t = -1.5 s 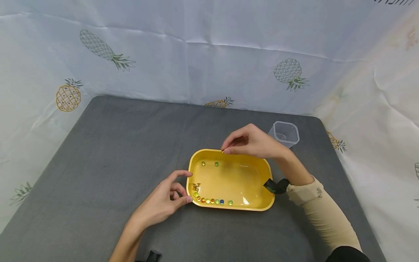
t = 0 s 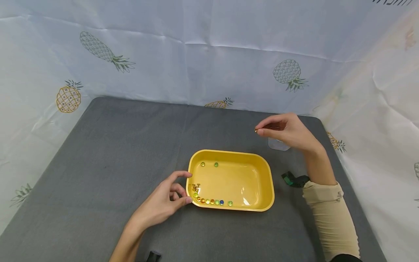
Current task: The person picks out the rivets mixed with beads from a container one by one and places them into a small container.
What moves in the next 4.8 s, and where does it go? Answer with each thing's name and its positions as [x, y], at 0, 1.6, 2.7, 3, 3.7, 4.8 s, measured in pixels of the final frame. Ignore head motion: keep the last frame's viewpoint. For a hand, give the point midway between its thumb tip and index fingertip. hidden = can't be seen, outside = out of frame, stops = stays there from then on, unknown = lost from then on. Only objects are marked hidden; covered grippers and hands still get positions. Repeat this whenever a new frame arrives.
small brass rivet: [256, 131] [279, 123] [281, 128] [279, 129] [277, 131] hidden
right hand: [260, 132] [283, 125] [286, 128] [284, 129] stops

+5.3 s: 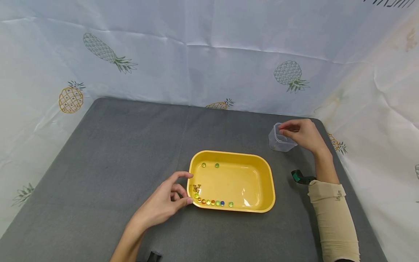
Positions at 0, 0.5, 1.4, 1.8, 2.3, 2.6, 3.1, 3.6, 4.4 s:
right hand: [282, 130] [282, 130] [272, 128] [262, 131] [248, 137] [241, 139] [227, 147] [215, 156] [200, 170]

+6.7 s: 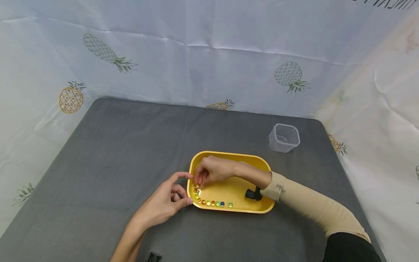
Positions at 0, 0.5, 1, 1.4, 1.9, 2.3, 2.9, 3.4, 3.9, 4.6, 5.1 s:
small brass rivet: hidden hidden hidden hidden [199, 189] [198, 189] [199, 188] [201, 182] [207, 173] [217, 162] [231, 150]
right hand: [197, 189] [198, 189] [197, 189] [197, 191] [198, 191] [198, 192] [199, 190] [202, 184] [207, 175] [219, 164] [234, 153]

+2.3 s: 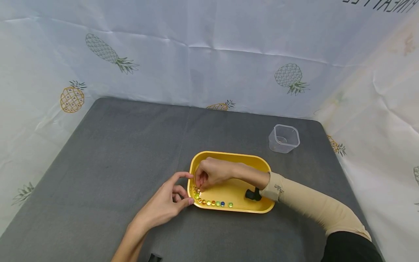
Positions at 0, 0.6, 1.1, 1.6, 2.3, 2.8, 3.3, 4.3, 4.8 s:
small brass rivet: [199, 189] [199, 188] [202, 182] [208, 173] [218, 162] [232, 150] [240, 144] [260, 133] [271, 130]
right hand: [199, 191] [200, 190] [202, 184] [208, 175] [219, 164] [234, 153] [243, 148] [264, 136] [276, 132]

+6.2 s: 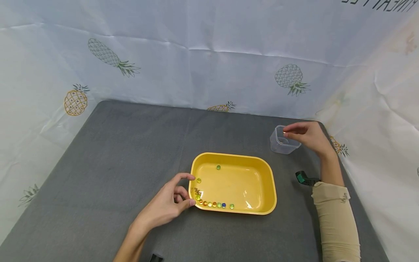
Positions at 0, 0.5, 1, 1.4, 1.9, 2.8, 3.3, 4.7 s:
right hand: [287, 133] [285, 135] [284, 136] [284, 136] [284, 135] [282, 133] [275, 132] [240, 143]

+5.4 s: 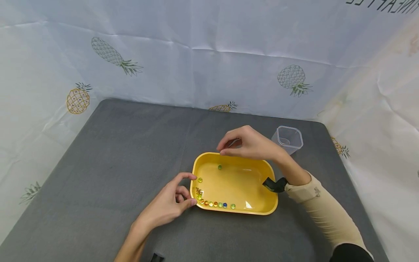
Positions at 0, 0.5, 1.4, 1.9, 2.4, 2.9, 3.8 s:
right hand: [221, 155] [211, 164] [200, 181] [199, 188] [198, 191] [198, 194] [200, 197]

